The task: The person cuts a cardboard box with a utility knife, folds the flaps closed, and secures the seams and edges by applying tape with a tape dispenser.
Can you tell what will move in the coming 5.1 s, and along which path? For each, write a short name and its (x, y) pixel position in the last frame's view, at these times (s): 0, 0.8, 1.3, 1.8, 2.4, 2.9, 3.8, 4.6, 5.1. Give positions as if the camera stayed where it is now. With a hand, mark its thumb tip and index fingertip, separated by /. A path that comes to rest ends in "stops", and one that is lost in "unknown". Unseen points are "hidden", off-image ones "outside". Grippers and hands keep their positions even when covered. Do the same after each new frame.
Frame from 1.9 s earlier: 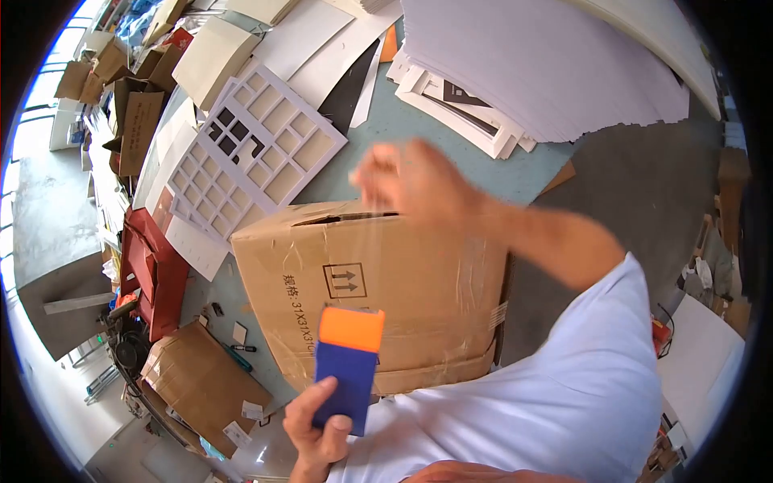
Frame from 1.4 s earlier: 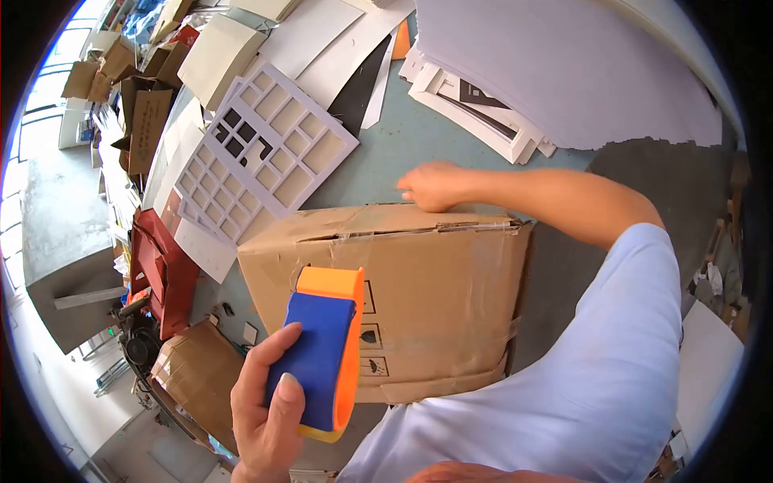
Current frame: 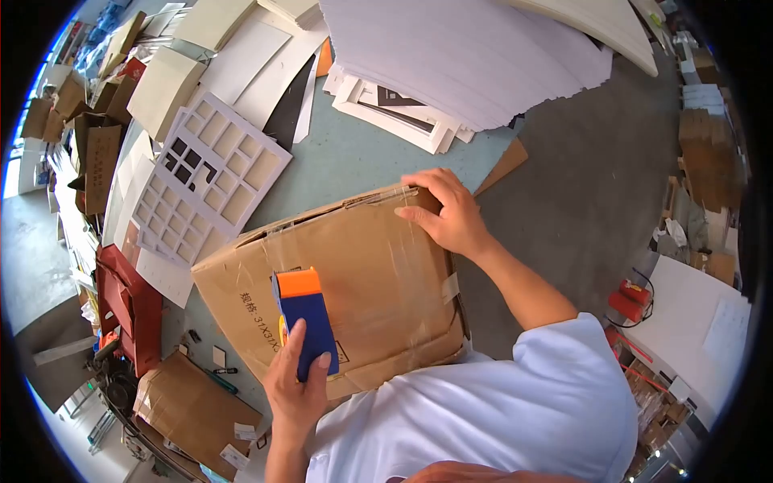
brown cardboard box with printed symbols: (342, 290) (355, 285) (357, 281) (346, 287) (338, 292) (325, 295) (332, 301) (324, 299) (324, 304)
blue and orange tape dispenser: (306, 324) (333, 316) (333, 316) (333, 316) (333, 316) (325, 308) (265, 356) (329, 390) (359, 431)
left hand: (319, 358)/(300, 323) (380, 224)/(387, 180) (392, 223)/(391, 197) (394, 227)/(397, 197) (369, 236)/(372, 207) (385, 346)/(362, 304) (231, 376)/(234, 346) (319, 417)/(317, 404) (358, 449)/(356, 443)
right hand: (402, 213)/(407, 182) (402, 210)/(402, 176) (406, 209)/(412, 193) (407, 211)/(411, 195) (397, 220)/(398, 207) (383, 214)/(383, 205) (297, 254)/(301, 229) (279, 239)/(286, 209) (284, 230)/(292, 216)

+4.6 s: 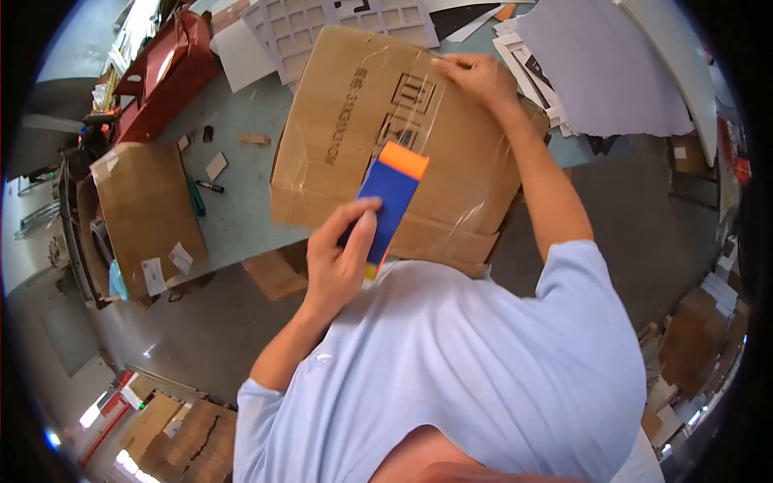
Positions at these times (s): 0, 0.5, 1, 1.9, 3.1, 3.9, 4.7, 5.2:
brown cardboard box with printed symbols: (405, 147) (395, 154) (388, 156) (378, 166) (399, 137) (407, 204) (383, 165) (377, 187)
blue and orange tape dispenser: (384, 205) (342, 299) (353, 278) (364, 253) (348, 223) (348, 223) (405, 121) (414, 142)
left hand: (367, 217)/(374, 203) (327, 320)/(331, 310) (343, 295)/(346, 288) (357, 260)/(343, 233) (250, 176)/(275, 145) (240, 108)/(255, 106) (449, 224)/(459, 169) (346, 204)/(358, 167)
right hand: (436, 63)/(448, 55) (442, 62)/(445, 64) (362, 211)/(354, 171) (388, 253)/(387, 215) (477, 238)/(490, 213) (581, 226)/(563, 178) (465, 126)/(470, 96) (451, 99)/(421, 77)

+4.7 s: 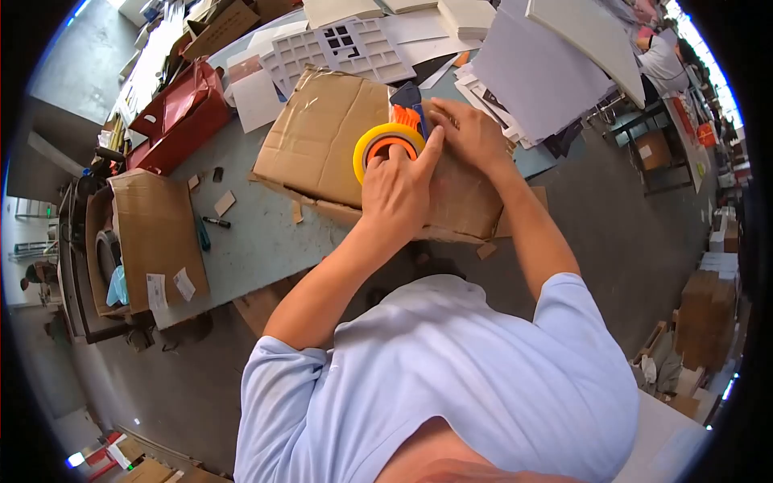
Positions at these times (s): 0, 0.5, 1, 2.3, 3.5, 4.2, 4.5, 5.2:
brown cardboard box with printed symbols: (380, 157) (377, 179) (383, 159) (408, 112) (402, 117) (399, 106) (400, 107) (390, 139)
blue and orange tape dispenser: (393, 139) (402, 136) (382, 248) (405, 133) (390, 157) (390, 157) (390, 157) (394, 134)
left hand: (436, 178)/(435, 128) (366, 129)/(371, 118) (309, 296)/(309, 269) (387, 123)/(386, 113) (363, 84)/(350, 48) (393, 90)/(392, 66) (388, 98)/(392, 75) (392, 107)/(396, 107)
right hand: (436, 117)/(436, 100) (423, 95)/(402, 89) (401, 86)/(403, 68) (419, 32)/(425, 49) (406, 80)/(425, 89) stops

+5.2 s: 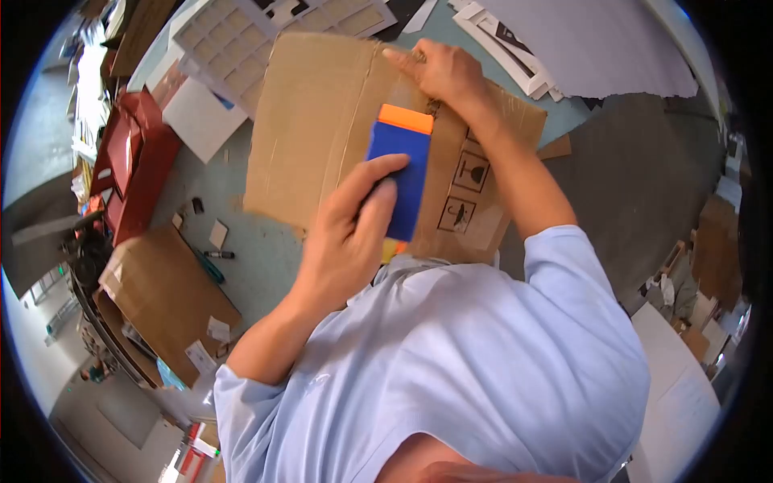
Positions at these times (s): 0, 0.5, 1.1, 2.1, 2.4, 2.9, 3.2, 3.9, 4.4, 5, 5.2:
brown cardboard box with printed symbols: (386, 151) (377, 157) (331, 184) (356, 163) (379, 119) (373, 98) (370, 186) (405, 169) (391, 167) (336, 205) (363, 162)
blue and orange tape dispenser: (395, 175) (348, 290) (353, 255) (344, 261) (344, 261) (344, 261) (344, 261) (399, 209) (343, 342) (365, 263) (363, 245)
left hand: (389, 183)/(393, 160) (340, 312)/(342, 303) (358, 269)/(358, 263) (294, 191)/(294, 172) (230, 170)/(249, 147) (372, 148)/(395, 122) (348, 230)/(370, 204) (460, 263)/(463, 208) (326, 398)/(314, 370) (356, 289)/(349, 279) (371, 259)/(363, 242)
right hand: (388, 56)/(426, 63) (400, 52)/(434, 54) (352, 240)/(341, 196) (356, 215)/(358, 158) (385, 84)/(403, 12) (380, 22)/outside (365, 126)/(407, 85) (406, 46)/(411, 63) (400, 44)/(412, 60) (344, 250)/(358, 148) (365, 141)/(384, 63)

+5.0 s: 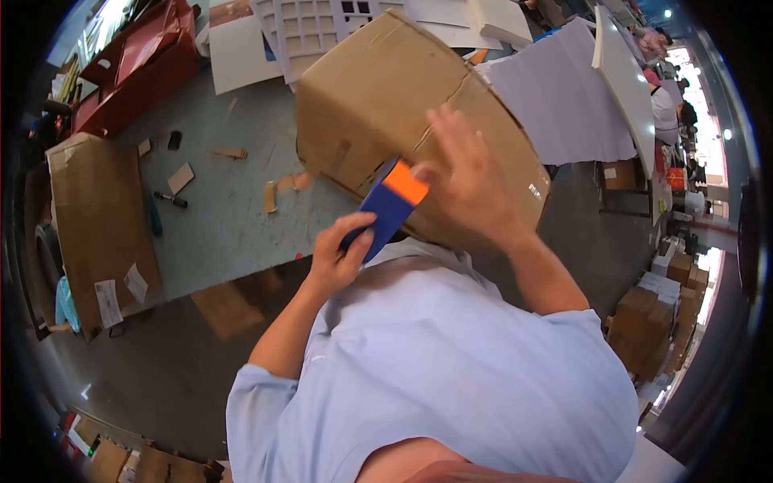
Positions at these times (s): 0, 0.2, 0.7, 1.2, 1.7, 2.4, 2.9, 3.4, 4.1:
brown cardboard box with printed symbols: (417, 127) (410, 129) (431, 127) (433, 123) (441, 115) (466, 123) (451, 134) (470, 142) (402, 157)
blue and orange tape dispenser: (384, 209) (419, 169) (342, 253) (366, 215) (250, 206) stops
left hand: (366, 232)/(369, 216) (411, 191)/(413, 171) (336, 267)/(337, 255) (374, 226)/(369, 214) (398, 206)/(373, 171) (287, 161)/(278, 150) (296, 97)/(300, 86) (335, 107)/(362, 96) (330, 172)/(317, 144)
right hand: (416, 157)/(445, 100) (434, 107)/(459, 72) (487, 52)/(493, 54) (465, 73)/(485, 50) (469, 75)/(482, 59) (507, 137)/(494, 106) (551, 168)/(515, 160) (537, 255)/(578, 150) (379, 266)/(363, 230)

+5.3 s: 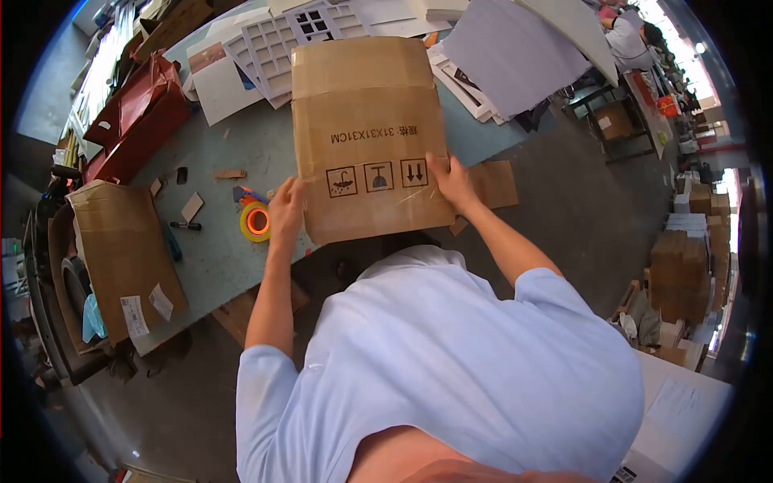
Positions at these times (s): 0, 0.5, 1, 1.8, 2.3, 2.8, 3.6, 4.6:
brown cardboard box with printed symbols: (371, 142) (369, 139) (372, 77) (373, 21) (372, 61) stops
blue and orange tape dispenser: (254, 216) (254, 216) (254, 216) (254, 216) (254, 216) (240, 202) (204, 165) (397, 43)
left hand: (300, 182)/(295, 177) (298, 197)/(313, 194) (293, 35)/(275, 43) outside/(278, 4) (278, 57)/(274, 57) (267, 105)/(280, 103) (164, 190)/(176, 174) (414, 17)/outside
right hand: (427, 164)/(439, 154) (450, 177)/(427, 179) (482, 111)/(456, 116) (457, 32)/(464, 31) (462, 99)/(477, 78) (479, 12)/(464, 24) (458, 45)/(416, 63) (550, 14)/(537, 22)

